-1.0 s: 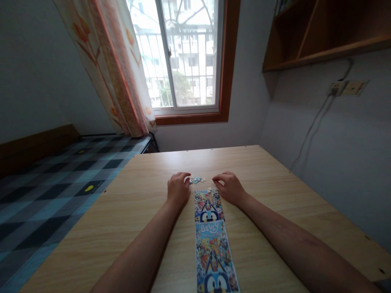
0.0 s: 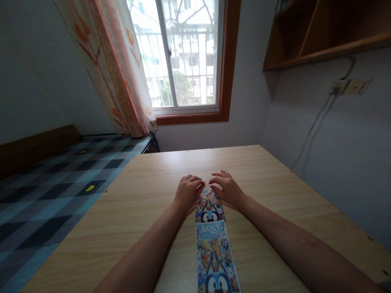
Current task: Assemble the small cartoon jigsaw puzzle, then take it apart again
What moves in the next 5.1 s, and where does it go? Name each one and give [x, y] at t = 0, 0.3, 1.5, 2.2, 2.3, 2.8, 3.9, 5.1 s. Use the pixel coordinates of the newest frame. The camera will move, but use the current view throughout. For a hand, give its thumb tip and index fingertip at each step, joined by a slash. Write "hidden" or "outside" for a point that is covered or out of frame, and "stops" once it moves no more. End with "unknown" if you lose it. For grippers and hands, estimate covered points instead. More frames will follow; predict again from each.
small jigsaw piece: hidden [189, 179] [207, 187] [200, 181] [192, 179] hidden hidden hidden
small jigsaw piece: hidden hidden hidden hidden hidden [188, 179] [201, 192] [199, 190]
left hand: [203, 184]/[204, 186] [189, 180]/[190, 181] [206, 188]/[207, 187] [199, 182]/[200, 183] [192, 178]/[192, 179] [187, 179]/[187, 181] [200, 195]/[201, 195] [197, 191]/[199, 191]
right hand: [212, 186]/[209, 185] [212, 189]/[211, 188] [212, 188]/[214, 189] [212, 188]/[210, 183] [213, 187]/[210, 184] [216, 186]/[212, 185] [216, 193]/[214, 191] [215, 193]/[214, 192]

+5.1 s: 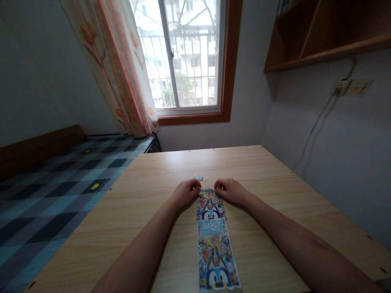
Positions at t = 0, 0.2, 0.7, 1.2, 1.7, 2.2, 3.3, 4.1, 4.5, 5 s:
small jigsaw piece: hidden hidden hidden [186, 180] [207, 189] [207, 190] hidden hidden hidden hidden
small jigsaw piece: hidden hidden hidden hidden hidden hidden [187, 179] [211, 191] [214, 192] [214, 191]
left hand: [199, 189]/[201, 189] [197, 185]/[199, 185] [188, 177]/[189, 178] [186, 172]/[186, 175] [207, 192]/[209, 188] [206, 192]/[209, 190] [186, 176]/[188, 175] [210, 193]/[209, 193] [210, 196]/[215, 196] [211, 196]/[215, 195]

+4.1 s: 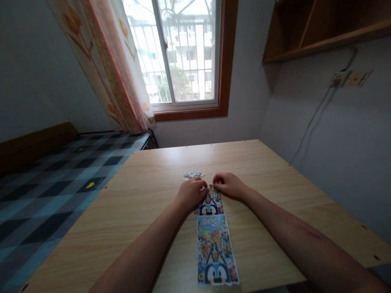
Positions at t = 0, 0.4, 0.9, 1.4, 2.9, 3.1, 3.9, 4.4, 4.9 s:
small jigsaw piece: hidden hidden hidden hidden hidden hidden [185, 176] [201, 178] [208, 182]
left hand: [207, 189]/[207, 189] [208, 192]/[213, 191] [208, 192]/[213, 191] [208, 191]/[213, 191] [205, 184]/[206, 186] [203, 182]/[205, 184] [183, 173]/[183, 177] [200, 179]/[201, 179] [205, 183]/[206, 184]

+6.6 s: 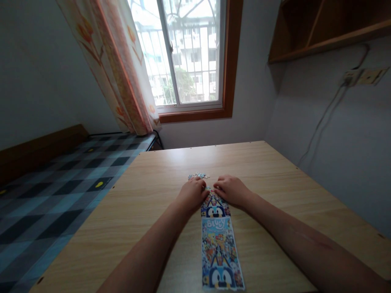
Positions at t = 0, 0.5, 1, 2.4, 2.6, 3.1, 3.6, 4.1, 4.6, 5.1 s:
small jigsaw piece: hidden hidden hidden [190, 175] [193, 175] [208, 190] [209, 190] [208, 190] [200, 180] hidden
left hand: [207, 191]/[206, 191] [207, 191]/[206, 190] [206, 192]/[206, 190] [189, 175]/[191, 174] [191, 177]/[194, 174] [208, 192]/[206, 194] [207, 192]/[206, 192] [205, 192]/[208, 192] [198, 182]/[201, 180] [189, 173]/[191, 172]
right hand: [215, 191]/[217, 192] [222, 194]/[225, 194] [222, 193]/[222, 190] [222, 191]/[216, 191] [223, 191]/[216, 191] stops

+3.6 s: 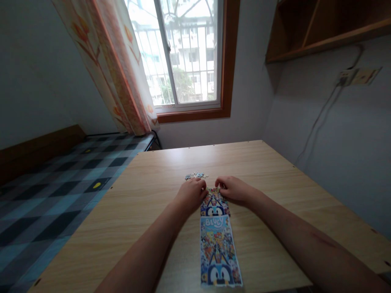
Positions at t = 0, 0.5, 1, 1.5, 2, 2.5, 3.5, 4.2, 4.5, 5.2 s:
small jigsaw piece: [207, 190] [206, 189] [198, 179] hidden hidden hidden hidden hidden hidden hidden
small jigsaw piece: hidden hidden hidden [188, 173] [209, 188] [209, 188] [210, 186] [209, 191] [205, 183] hidden
left hand: [206, 191]/[205, 192] [204, 191]/[206, 191] [197, 182]/[199, 179] [188, 173]/[190, 172] [209, 189]/[211, 189] [207, 190]/[210, 190] [207, 189]/[209, 190] [205, 188]/[209, 189] [203, 185]/[207, 184] [196, 178]/[198, 175]
right hand: [222, 191]/[217, 189] [222, 190]/[217, 189] [222, 191]/[217, 189] [222, 190]/[217, 189] [222, 190]/[217, 188] [222, 190]/[217, 188] [214, 189]/[212, 185] [214, 196]/[212, 198] [214, 192]/[212, 194] [222, 185]/[220, 185]

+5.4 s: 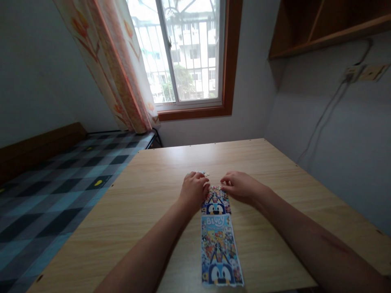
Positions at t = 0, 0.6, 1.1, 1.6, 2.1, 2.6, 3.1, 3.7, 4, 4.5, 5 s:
small jigsaw piece: [222, 182] [222, 184] [222, 183] [219, 180] [219, 176] [214, 178] [195, 172] hidden hidden hidden hidden
small jigsaw piece: hidden hidden hidden hidden hidden hidden hidden hidden hidden [203, 176] [216, 183]
left hand: [209, 183]/[209, 184] [214, 188]/[214, 189] [214, 189]/[213, 190] [201, 178]/[203, 178] [187, 171]/[189, 167] [211, 183]/[213, 177] [194, 174]/[195, 170] [188, 176]/[192, 171] [181, 176]/[189, 169] [198, 179]/[205, 177] [215, 187]/[215, 187]
right hand: [223, 188]/[222, 186] [224, 188]/[221, 189] [224, 186]/[223, 187] [222, 182]/[218, 182] [223, 178]/[218, 176] [216, 180]/[218, 181] [219, 183]/[216, 182] [220, 190]/[217, 188] [221, 190]/[216, 189] [220, 191]/[218, 190] [218, 184]/[219, 183]

